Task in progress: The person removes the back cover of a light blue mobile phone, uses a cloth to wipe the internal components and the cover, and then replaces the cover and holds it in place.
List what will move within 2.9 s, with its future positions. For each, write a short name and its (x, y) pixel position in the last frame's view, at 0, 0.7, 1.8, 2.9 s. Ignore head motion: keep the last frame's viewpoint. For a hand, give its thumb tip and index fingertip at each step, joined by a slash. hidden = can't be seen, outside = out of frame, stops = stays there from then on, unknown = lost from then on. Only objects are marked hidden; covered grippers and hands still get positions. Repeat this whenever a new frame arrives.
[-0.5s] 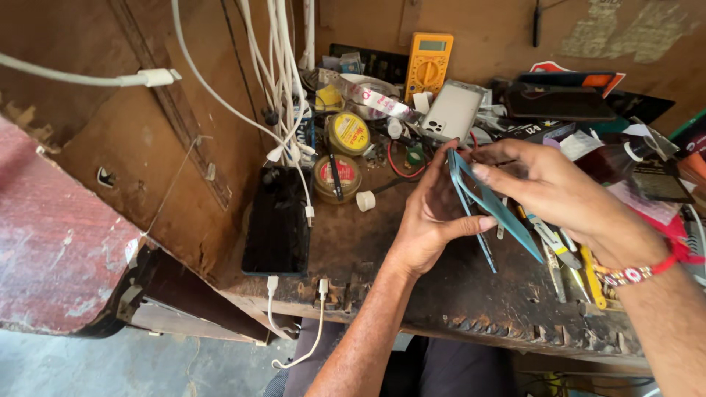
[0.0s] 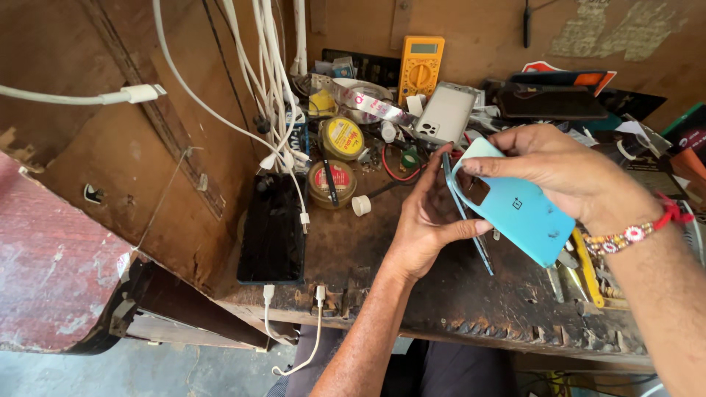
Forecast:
light blue phone back cover: (516, 204) (519, 206) (519, 206) (487, 189)
left hand: (486, 230)/(451, 144) (488, 230)/(456, 148) (485, 229)/(451, 150) (475, 215)/(441, 152)
right hand: (473, 166)/(468, 165) (468, 172)/(466, 168) (477, 167)/(475, 164) (459, 203)/(475, 165)

